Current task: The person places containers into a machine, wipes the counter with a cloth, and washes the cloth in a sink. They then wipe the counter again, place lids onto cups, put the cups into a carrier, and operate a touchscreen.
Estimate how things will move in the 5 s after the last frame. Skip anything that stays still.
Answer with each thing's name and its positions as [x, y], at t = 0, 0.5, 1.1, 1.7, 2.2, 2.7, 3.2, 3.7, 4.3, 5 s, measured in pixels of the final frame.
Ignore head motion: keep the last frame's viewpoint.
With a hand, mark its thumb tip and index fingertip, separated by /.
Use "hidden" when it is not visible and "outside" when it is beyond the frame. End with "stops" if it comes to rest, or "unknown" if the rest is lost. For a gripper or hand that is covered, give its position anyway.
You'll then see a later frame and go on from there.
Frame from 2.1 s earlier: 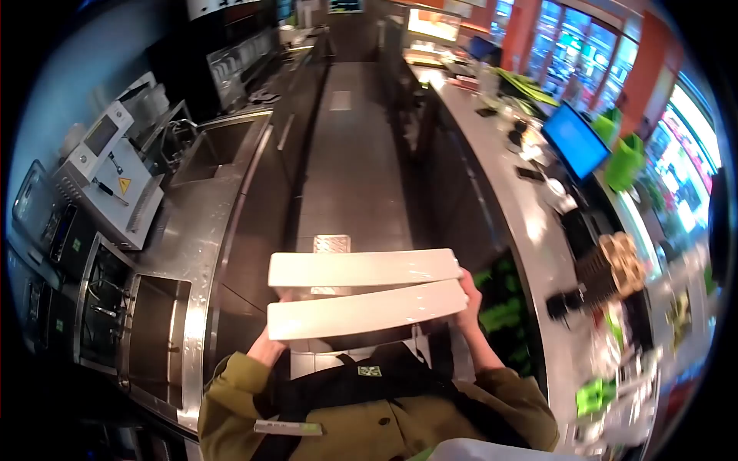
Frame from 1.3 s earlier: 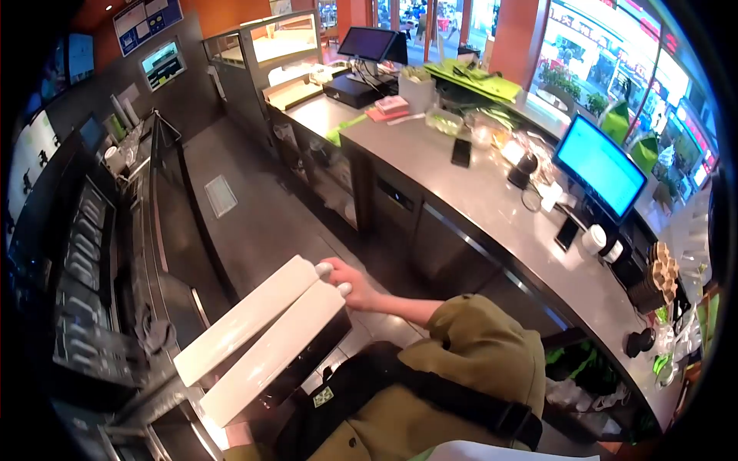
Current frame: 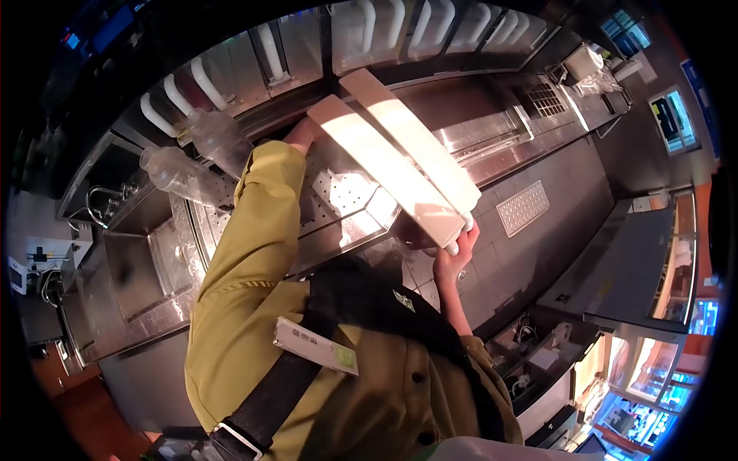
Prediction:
gray cloth: hidden [290, 198] [277, 221] stops
frosted sliding door panel: [386, 32] [386, 32] [390, 40] [492, 25] [459, 25] [358, 34] [377, 39] [365, 29] [354, 45] [354, 45]
left hand: [308, 115]/[309, 116] [298, 121]/[301, 121] [268, 302]/[268, 298] [463, 165]/[445, 134] [404, 265]/[376, 243] [422, 199]/[404, 160] [372, 322]/[345, 311] [443, 162]/[423, 141] [443, 183]/[427, 167] [406, 216]/[394, 203]
right hand: [445, 233]/[454, 219] [496, 193]/[493, 180] [430, 18]/[438, 14] [238, 70]/[223, 62] [458, 18]/[451, 0] [313, 43]/[293, 33] [382, 28]/[388, 15] [362, 32]/[357, 8] [475, 205]/[468, 198] [460, 225]/[458, 227]

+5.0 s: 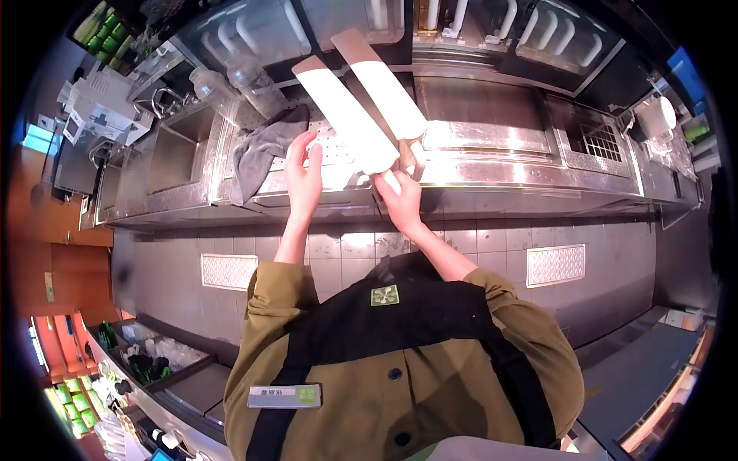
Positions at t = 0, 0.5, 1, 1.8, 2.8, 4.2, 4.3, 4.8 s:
clear container of dark red liquid with white lid: [346, 118] [456, 224] [574, 159] [514, 34] [488, 18] hidden hidden hidden
clear container of pale tea with white lid: [379, 88] [379, 88] [379, 88] [379, 88] [379, 88] [569, 130] [601, 143] [650, 149]
left hand: [316, 148]/[314, 136] [288, 153]/[293, 152] [346, 126]/[344, 122] [357, 162]/[347, 152] [354, 165]/[349, 155] [436, 54]/[436, 49] [510, 28]/[515, 22] [562, 47]/[579, 44]
right hand: [378, 182]/[385, 189] [549, 288]/[540, 282] [610, 258]/[602, 272] [535, 34]/[530, 49] outside/[484, 1] [607, 208]/[601, 206] [626, 220]/[622, 216] [659, 211]/[655, 210]

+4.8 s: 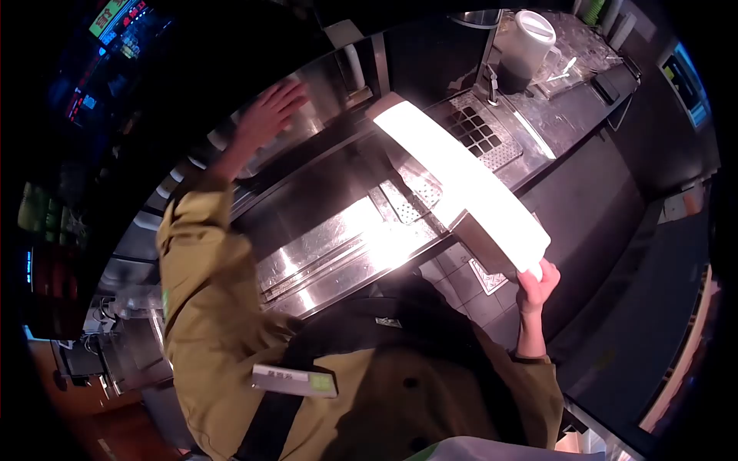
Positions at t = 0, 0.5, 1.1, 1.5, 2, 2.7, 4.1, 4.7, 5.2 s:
clear container of pale tea with white lid: [459, 187] [391, 120] [361, 110] [353, 109] hidden hidden hidden hidden hidden
frosted sliding door panel: [288, 115] [174, 211] [174, 213] hidden hidden [248, 152] [309, 108] stops
left hand: [290, 120]/[306, 94] [186, 224]/[181, 196] [182, 205]/[176, 187] [189, 201]/[182, 194] [199, 192]/[192, 182] [271, 140]/[271, 113] [258, 185]/[264, 178] stops
right hand: [522, 269]/[520, 262] [443, 147]/[444, 156] [377, 107]/[378, 116] [356, 96]/[354, 97] [316, 78]/[324, 75] [336, 74]/[349, 71] [383, 233]/[382, 231] [341, 256]/[346, 255] [344, 255]/[354, 257]

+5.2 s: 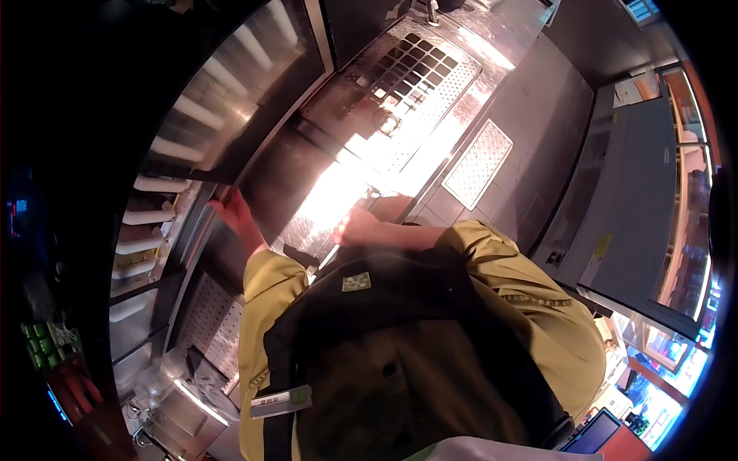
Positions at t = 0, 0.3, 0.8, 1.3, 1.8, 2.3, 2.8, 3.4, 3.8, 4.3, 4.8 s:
pull-out spray nozzle with hose: [431, 5] [431, 5] [431, 5] [431, 5] [431, 5] [427, 0] [470, 55] [487, 108] [438, 197] [473, 112] [544, 73]
left hand: [208, 204]/[213, 187] [208, 206]/[210, 188] [208, 206]/[214, 191] [208, 204]/[212, 185] [208, 203]/[217, 185] [216, 211]/[224, 200] [272, 249]/[272, 244] [365, 268]/[350, 267] [381, 224]/[355, 229] [384, 219]/[356, 223] [383, 214]/[353, 221]
right hand: [337, 237]/[347, 235] [343, 239]/[351, 237] [343, 243]/[353, 242] [350, 219]/[358, 219] [451, 38]/[452, 37] [424, 3]/[428, 2] [483, 61]/[485, 55] [499, 117]/[498, 113] [451, 194]/[452, 189] [482, 120]/[482, 116] [549, 80]/[545, 78]

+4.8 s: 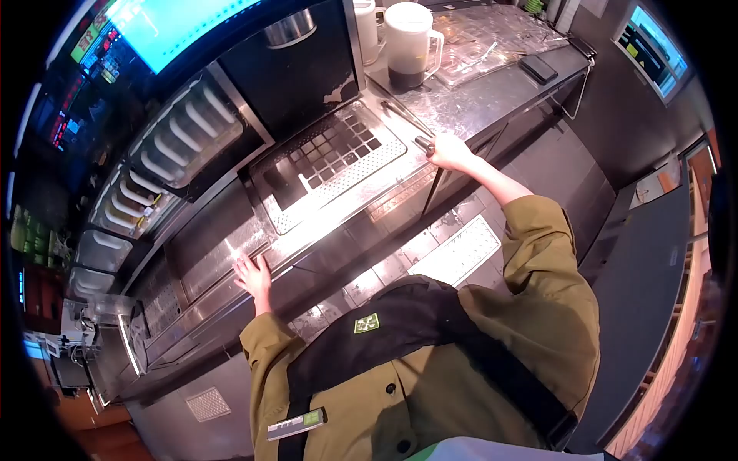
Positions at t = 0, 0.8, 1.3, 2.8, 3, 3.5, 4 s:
pull-out spray nozzle with hose: [426, 145] [455, 114] [374, 184] [375, 89] [369, 84] hidden hidden
left hand: [260, 256]/[241, 253] [324, 216]/[298, 211] [293, 205]/[292, 208] [304, 202]/[298, 197] [301, 216]/[291, 204] [302, 218]/[287, 205] [298, 219]/[284, 205]
right hand: [429, 153]/[433, 152] [455, 123]/[456, 124] [377, 189]/[383, 190] [372, 92]/[377, 86] [367, 91]/[382, 88] unknown

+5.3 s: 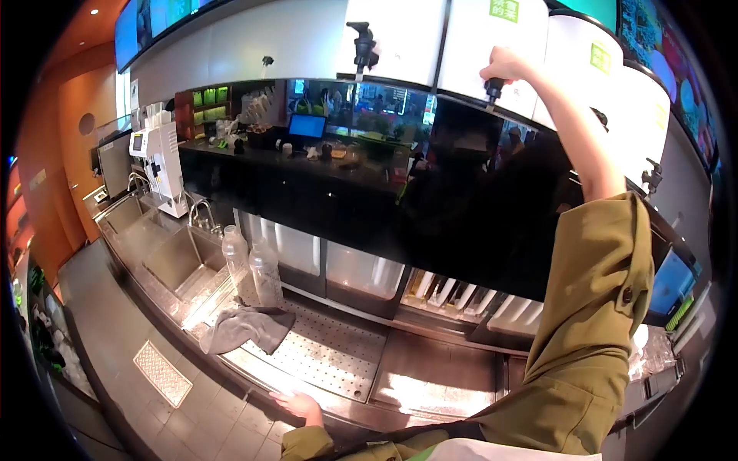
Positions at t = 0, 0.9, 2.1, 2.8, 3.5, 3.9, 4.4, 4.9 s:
black urn tap with lever: [494, 83] [495, 87] [498, 78] [498, 78] [504, 87] [505, 85] [504, 84] [528, 94]
left hand: [287, 389]/[269, 392] [289, 388]/[270, 392] [288, 388]/[270, 392] [281, 369]/[261, 373] [523, 88]/[507, 75] [528, 90]/[506, 65] [517, 85]/[502, 64] [524, 91]/[509, 56]
right hand: [483, 74]/[498, 76] [484, 74]/[498, 77] [584, 106]/[592, 133] [633, 117]/[625, 122] [650, 172]/[644, 151] [651, 177]/[647, 157] [655, 192]/[653, 172] [662, 207]/[662, 187]

